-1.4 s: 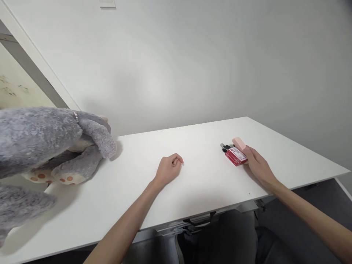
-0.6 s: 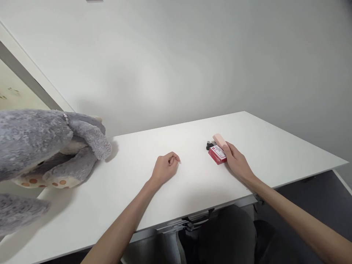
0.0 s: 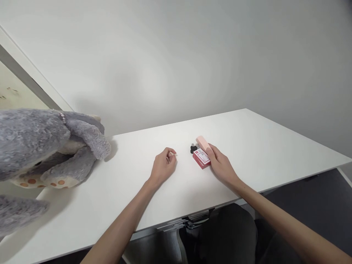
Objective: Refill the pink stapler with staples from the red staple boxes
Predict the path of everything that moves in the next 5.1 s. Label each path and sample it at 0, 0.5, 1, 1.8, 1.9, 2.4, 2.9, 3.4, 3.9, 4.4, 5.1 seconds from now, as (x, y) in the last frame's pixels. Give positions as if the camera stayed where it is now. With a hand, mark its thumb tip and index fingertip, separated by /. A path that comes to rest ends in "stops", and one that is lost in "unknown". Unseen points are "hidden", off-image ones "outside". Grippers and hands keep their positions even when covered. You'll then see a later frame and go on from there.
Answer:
pink stapler: (203, 144) (191, 152) stops
black binder clip: (194, 148) (184, 149) (182, 150) (186, 154) (186, 154) (186, 154) (186, 154) (186, 154) (186, 154) (186, 154) (146, 153)
red staple box: (202, 156) (185, 159) (183, 159) (183, 160) (183, 161) (183, 163) (130, 168) (115, 180) (121, 180) stops
red staple box: (201, 161) hidden hidden hidden hidden hidden (133, 171) stops
red staple box: (200, 164) hidden hidden hidden hidden hidden (135, 174) (138, 163) stops
left hand: (174, 158)/(176, 157) (171, 159)/(172, 149) (170, 159)/(172, 149) (185, 173)/(171, 156) (185, 174)/(172, 157) (184, 177)/(170, 157) (132, 178)/(114, 164) (119, 185)/(98, 171) (128, 187)/(124, 169) (173, 175)/(176, 157) (160, 163)/(154, 148)
right hand: (208, 147)/(202, 145) (195, 154)/(188, 150) (194, 156)/(187, 149) (208, 151)/(200, 150) (208, 152)/(199, 150) (207, 152)/(199, 151) (206, 154)/(198, 152) stops

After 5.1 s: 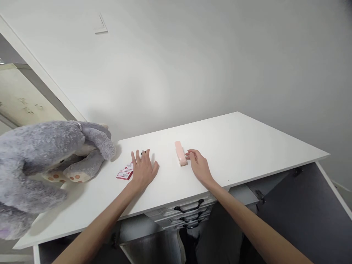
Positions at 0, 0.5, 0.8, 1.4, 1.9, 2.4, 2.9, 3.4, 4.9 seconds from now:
left hand: (155, 162)/(151, 149) (161, 161)/(160, 151) (169, 158)/(171, 148) (172, 153)/(172, 149) (171, 153)/(172, 153) (173, 155)/(173, 154) (175, 158)/(174, 157) (177, 159)/(176, 158) (173, 158)/(176, 155)
right hand: (191, 153)/(187, 152) (183, 157)/(184, 151) (181, 161)/(181, 151) (178, 154)/(178, 145) (174, 153)/(177, 148) (175, 151)/(179, 148) (175, 151)/(178, 148) (177, 148)/(178, 148) (175, 152)/(175, 151)

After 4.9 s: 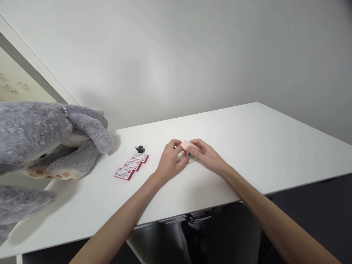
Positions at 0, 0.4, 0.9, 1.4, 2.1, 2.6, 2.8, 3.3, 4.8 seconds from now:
pink stapler: (189, 149) (188, 151) (188, 150) (189, 146) (178, 142) (162, 141) (155, 140) (152, 140) (148, 138)
left hand: (185, 155)/(189, 152) (171, 143)/(169, 144) (169, 143)/(167, 146) (170, 144)/(168, 146) (183, 151)/(177, 158) (167, 142)/(165, 152) (168, 143)/(166, 151) (171, 144)/(168, 152) (157, 137)/(166, 136)
right hand: (189, 149)/(186, 147) (189, 147)/(188, 146) (188, 147)/(189, 147) (191, 146)/(190, 141) (184, 148)/(179, 136) unknown

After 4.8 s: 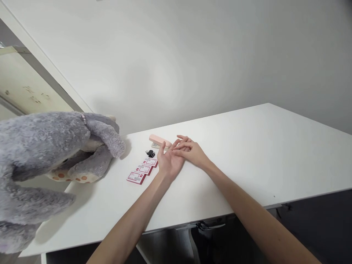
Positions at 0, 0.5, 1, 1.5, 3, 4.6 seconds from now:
red staple box: (151, 162) (151, 162) (152, 161) (171, 160) (185, 153) (181, 148)
left hand: (168, 140)/(177, 140) (188, 157)/(182, 143) (188, 158)/(181, 146) (197, 163)/(196, 149) (182, 140)/(181, 145) (175, 143)/(175, 143)
right hand: (174, 151)/(174, 149) (194, 130)/(189, 132) (193, 131)/(189, 133) (193, 130)/(189, 134) (197, 128)/(192, 132) (184, 138)/(182, 138)

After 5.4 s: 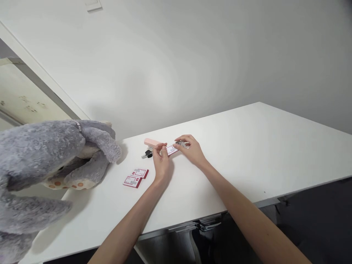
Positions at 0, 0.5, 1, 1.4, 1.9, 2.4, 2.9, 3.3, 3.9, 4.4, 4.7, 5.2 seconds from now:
red staple box: (172, 150) (173, 149) (174, 150) (172, 148) (173, 148) (174, 148) (175, 150) (173, 159) (143, 163) stops
right hand: (174, 144)/(175, 141) (177, 140)/(174, 143) (176, 142)/(173, 144) (174, 145)/(173, 142) (176, 142)/(173, 142) (176, 142)/(172, 141) (182, 145)/(176, 143) (204, 158)/(199, 153) (211, 166)/(205, 166) (212, 169)/(206, 169) stops

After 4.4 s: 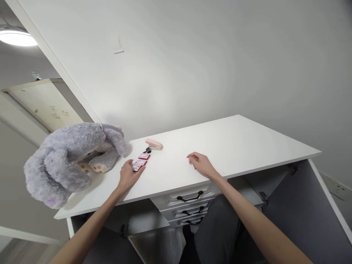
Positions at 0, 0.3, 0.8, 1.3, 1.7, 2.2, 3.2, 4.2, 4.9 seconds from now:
pink stapler: (154, 144) (154, 144) (154, 144) (154, 144) (154, 144) (154, 144) (166, 142) (181, 152) (181, 148)
left hand: (144, 166)/(133, 160) (142, 167)/(135, 160) (141, 168)/(134, 161) (142, 167)/(135, 159) (141, 166)/(133, 159) (146, 164)/(140, 154) (164, 143)/(162, 140) (179, 153)/(178, 148) (178, 149)/(176, 152)
right hand: (190, 158)/(187, 159) (190, 159)/(188, 160) (190, 160)/(188, 161) (190, 159)/(189, 160) (191, 158)/(189, 160) (191, 159)/(189, 160) (190, 157)/(188, 159) (184, 151)/(183, 150) (179, 147)/(179, 147)

